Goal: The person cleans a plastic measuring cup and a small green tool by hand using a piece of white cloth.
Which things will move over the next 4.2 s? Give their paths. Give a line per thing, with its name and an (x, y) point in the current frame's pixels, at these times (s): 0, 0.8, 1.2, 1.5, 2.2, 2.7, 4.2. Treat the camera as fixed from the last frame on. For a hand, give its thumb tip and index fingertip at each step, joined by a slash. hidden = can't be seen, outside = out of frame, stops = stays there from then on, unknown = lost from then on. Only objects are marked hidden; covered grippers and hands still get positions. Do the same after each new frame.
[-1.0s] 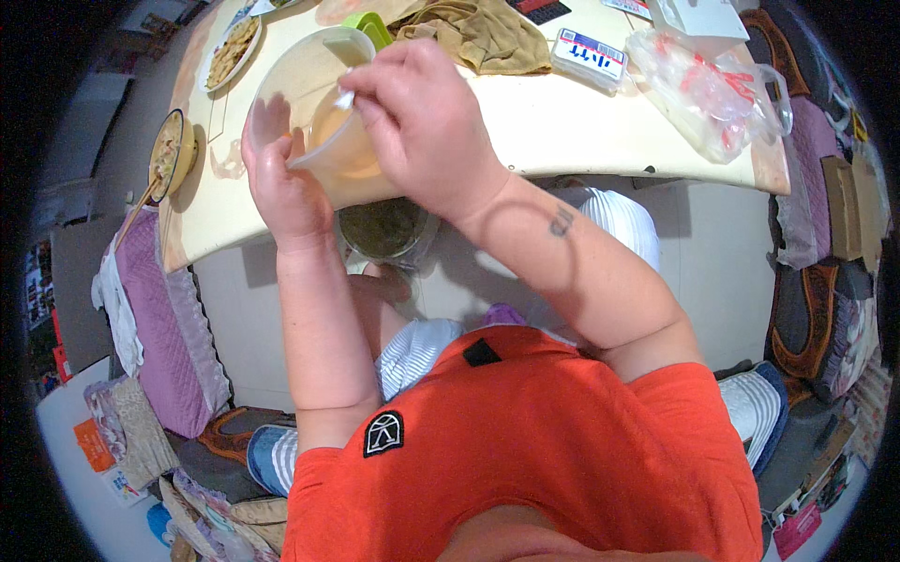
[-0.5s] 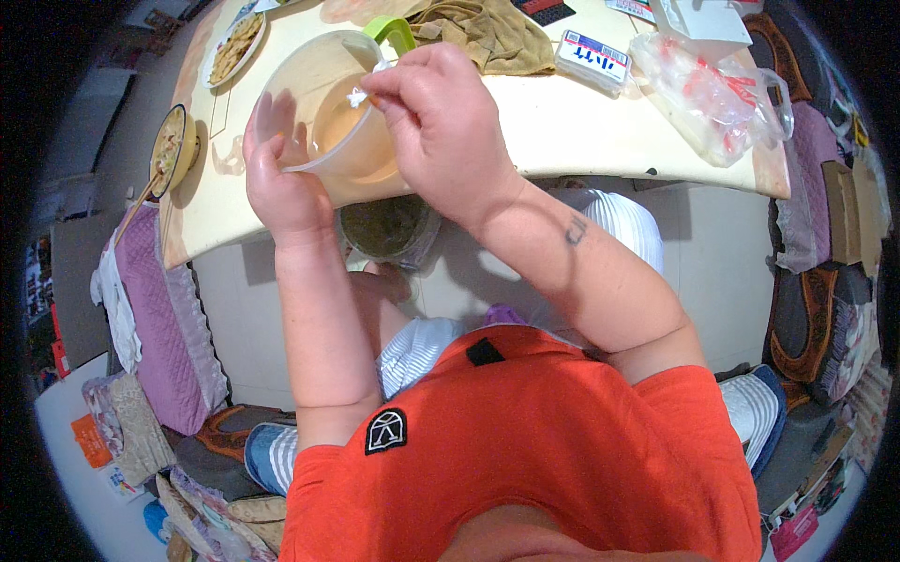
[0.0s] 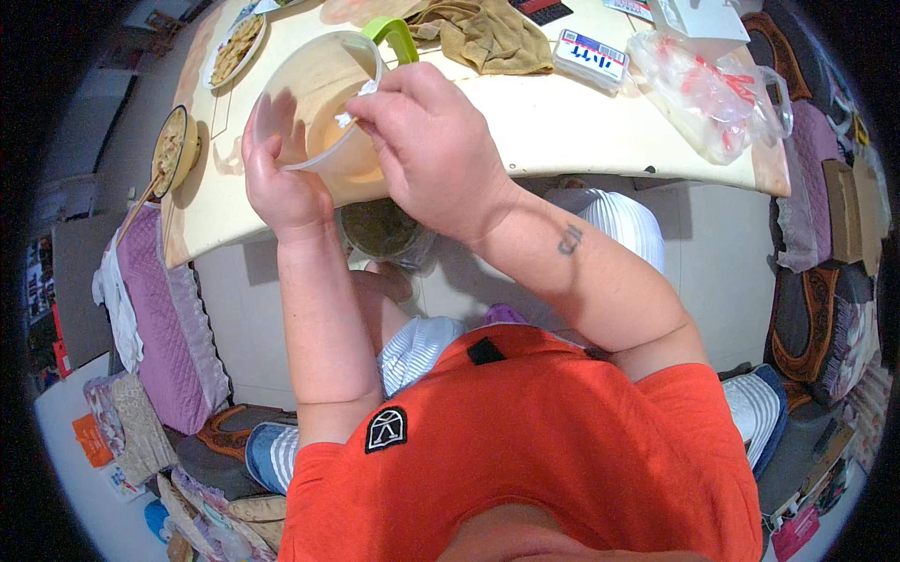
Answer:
clear plastic measuring cup with green handle: (332, 114) (337, 106) (340, 97) (344, 102) (334, 105) (333, 108) (344, 104)
small piece of white cloth: (349, 115) (348, 108) (308, 174) (374, 53) (361, 68) (368, 55) (417, 30)
left hand: (268, 136)/(263, 96) (277, 132)/(269, 92) (277, 129)/(272, 89) (269, 124)/(271, 83) (281, 131)/(264, 103) (275, 133)/(262, 98) (292, 122)/(266, 88)
right hand: (376, 131)/(362, 111) (376, 121)/(366, 99) (337, 187)/(320, 169) (399, 53)/(392, 44) (386, 55)/(376, 49) (396, 46)/(389, 40) (458, 18)/(442, 12)

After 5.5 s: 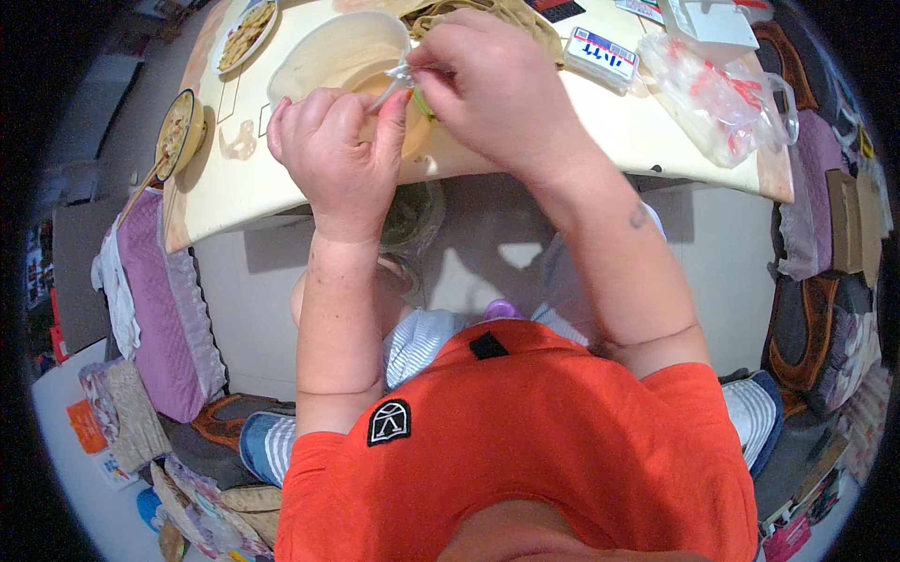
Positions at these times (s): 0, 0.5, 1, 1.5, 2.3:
clear plastic measuring cup with green handle: (349, 79) (345, 81) (341, 81) (340, 85) (346, 99)
small piece of white cloth: (401, 73) (471, 69) (453, 60) (455, 65) (417, 89)
left hand: (409, 98)/(377, 110) (397, 99)/(367, 113) (387, 99)/(356, 115) (369, 112)/(341, 114) (442, 124)/(432, 105)
right hand: (432, 65)/(437, 57) (481, 70)/(488, 61) (457, 74)/(459, 64) (461, 64)/(463, 55) (424, 93)/(420, 72)

